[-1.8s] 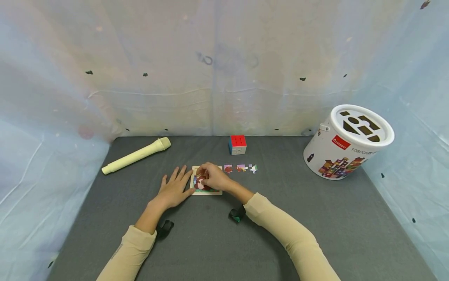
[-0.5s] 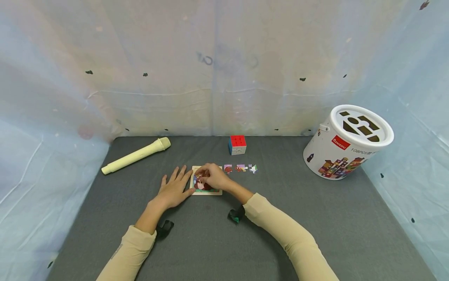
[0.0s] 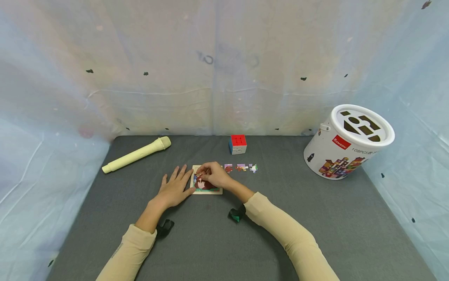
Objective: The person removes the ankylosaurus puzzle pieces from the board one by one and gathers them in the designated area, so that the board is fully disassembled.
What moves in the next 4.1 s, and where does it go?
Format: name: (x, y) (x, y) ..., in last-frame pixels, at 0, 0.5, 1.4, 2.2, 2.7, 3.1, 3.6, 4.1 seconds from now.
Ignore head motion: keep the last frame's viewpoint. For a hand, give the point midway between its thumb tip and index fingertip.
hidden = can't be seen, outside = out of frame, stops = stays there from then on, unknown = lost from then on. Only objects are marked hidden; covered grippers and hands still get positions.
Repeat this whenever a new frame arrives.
purple puzzle piece with tail picture: (200, 176) (202, 177) (226, 171) (230, 178) stops
right hand: (196, 176) (197, 175) (223, 170) (226, 179) stops

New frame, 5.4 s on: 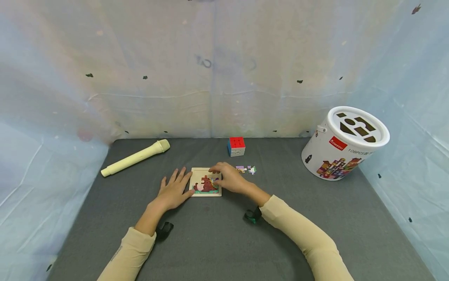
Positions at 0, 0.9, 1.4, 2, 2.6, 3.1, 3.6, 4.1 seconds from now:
reddish-brown dinosaur body puzzle piece: (206, 182) (206, 181) (206, 181) (206, 181) (206, 180) (207, 179) (212, 176) (240, 177)
right hand: (208, 178) (200, 181) (200, 183) (200, 183) (201, 180) (201, 178) (208, 174) (236, 174)

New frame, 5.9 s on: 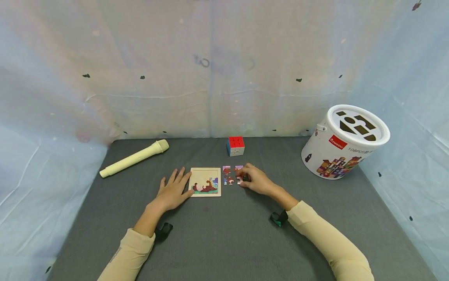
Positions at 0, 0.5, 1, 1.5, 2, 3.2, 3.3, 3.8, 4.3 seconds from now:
right hand: (235, 181) (235, 181) (236, 182) (235, 181) (231, 178) (210, 183) stops

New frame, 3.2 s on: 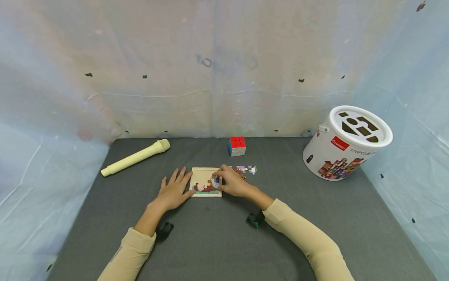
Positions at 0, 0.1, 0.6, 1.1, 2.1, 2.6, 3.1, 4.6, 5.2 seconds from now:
purple and blue puzzle piece: (216, 181) (216, 181) (216, 181) (215, 180) (227, 173) (252, 177) (254, 178) stops
right hand: (211, 183) (211, 184) (210, 183) (209, 186) (223, 173) (247, 176) (247, 179) stops

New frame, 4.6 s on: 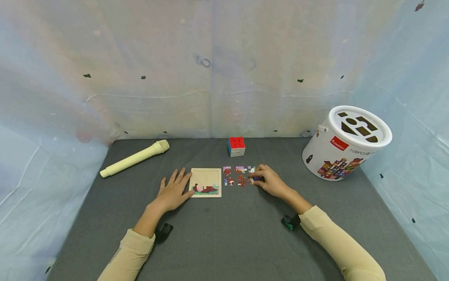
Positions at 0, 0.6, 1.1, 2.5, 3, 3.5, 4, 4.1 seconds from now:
right hand: (249, 181) (249, 181) (237, 177) (192, 190) (192, 189) (192, 185) stops

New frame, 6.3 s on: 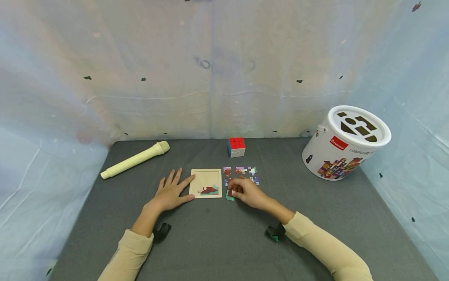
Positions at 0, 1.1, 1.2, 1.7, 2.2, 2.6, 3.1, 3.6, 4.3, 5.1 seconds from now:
right hand: (227, 193) (225, 196) (225, 196) (226, 196) (225, 196) (226, 195) (226, 195) (212, 189) (202, 191) (201, 193)

